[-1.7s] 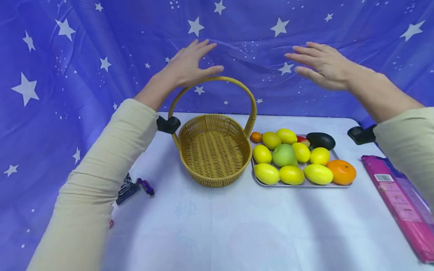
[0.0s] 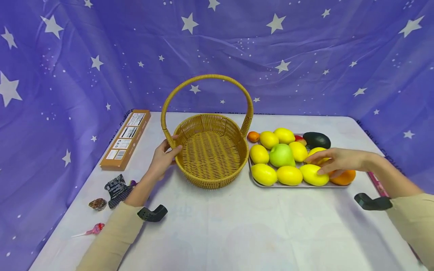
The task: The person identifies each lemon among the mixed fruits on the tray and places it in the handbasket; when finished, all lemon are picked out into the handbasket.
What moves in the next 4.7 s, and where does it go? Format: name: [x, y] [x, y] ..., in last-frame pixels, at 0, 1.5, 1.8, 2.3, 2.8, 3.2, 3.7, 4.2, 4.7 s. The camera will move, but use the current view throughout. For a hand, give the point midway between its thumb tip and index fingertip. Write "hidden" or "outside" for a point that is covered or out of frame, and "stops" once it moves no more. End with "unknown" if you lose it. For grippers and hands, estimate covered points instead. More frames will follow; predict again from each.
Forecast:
yellow lemon: [315, 175] [217, 133] [197, 135] [188, 141] [187, 145] stops
right hand: [317, 168] [218, 127] [196, 129] [184, 137] [190, 136] [208, 130] [267, 146] [293, 164] [292, 173]

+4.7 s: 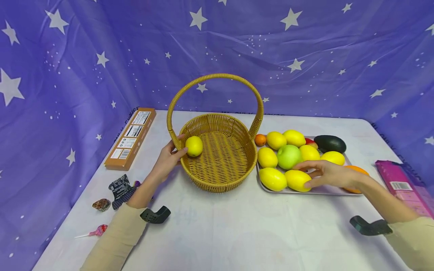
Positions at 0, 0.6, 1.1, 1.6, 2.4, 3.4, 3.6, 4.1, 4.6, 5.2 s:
yellow lemon: [298, 181] [303, 169] [259, 142] [212, 155] [197, 168] stops
yellow lemon: [273, 179] [273, 179] [273, 179] [273, 179] [273, 179] [273, 179] [272, 179] [273, 180] [264, 149] [222, 170]
right hand: [304, 179] [309, 166] [266, 138] [215, 151] [203, 158] [277, 163] [278, 172] [275, 176] [267, 146] [221, 166]

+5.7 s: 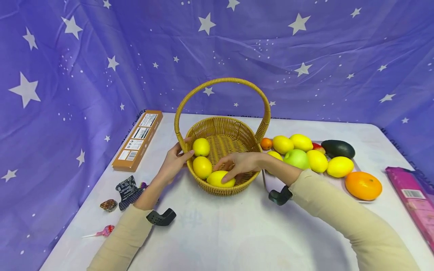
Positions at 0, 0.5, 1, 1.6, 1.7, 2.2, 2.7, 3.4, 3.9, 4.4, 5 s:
yellow lemon: [340, 167] [340, 167] [340, 167] [340, 167] [340, 167] [341, 165] [339, 150] [256, 153] [226, 161] [220, 162] [220, 162]
right hand: [219, 178] [236, 161] [301, 145] [343, 157] [343, 159] [339, 163] [342, 145] [256, 148] [226, 158] [229, 153] [297, 135]

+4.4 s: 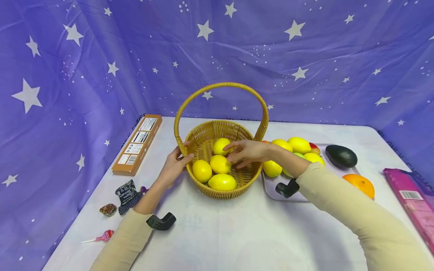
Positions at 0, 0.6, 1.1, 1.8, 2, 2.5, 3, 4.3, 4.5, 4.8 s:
yellow lemon: [314, 160] [314, 160] [314, 160] [319, 158] [315, 146] [267, 154] [241, 170] stops
right hand: [228, 156] [294, 138] [321, 149] [320, 151] [319, 140] [268, 150] [237, 168] [291, 136] [301, 136] [301, 141]

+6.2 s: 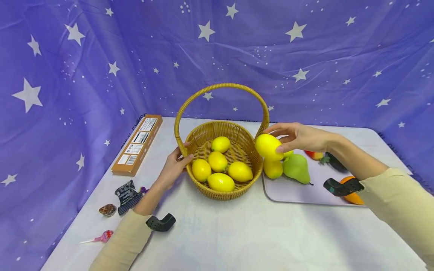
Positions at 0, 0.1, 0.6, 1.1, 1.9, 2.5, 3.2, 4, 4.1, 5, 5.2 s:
yellow lemon: [269, 147] [254, 146] [213, 147] [201, 151] stops
yellow lemon: [285, 152] [285, 152] [285, 152] [285, 152] [285, 152] [285, 152] [281, 149] [270, 149] [260, 150] [226, 148] [226, 148]
right hand: [273, 142] [257, 141] [212, 143] [197, 149] [219, 139] [279, 142] [281, 146] [270, 145] [261, 145] [225, 144] [226, 144]

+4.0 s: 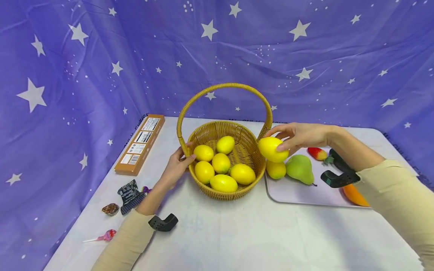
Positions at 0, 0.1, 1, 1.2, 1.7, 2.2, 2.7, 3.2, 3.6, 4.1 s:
yellow lemon: [273, 149] [264, 150] [229, 148] stops
yellow lemon: [276, 169] [276, 169] [276, 169] [276, 169] [276, 169] [276, 169] [277, 168] [278, 165] [279, 153] [245, 151]
right hand: [273, 145] [264, 145] [228, 144] [228, 144] [236, 138] [279, 147] [271, 162] [274, 162] [277, 150] [241, 149]

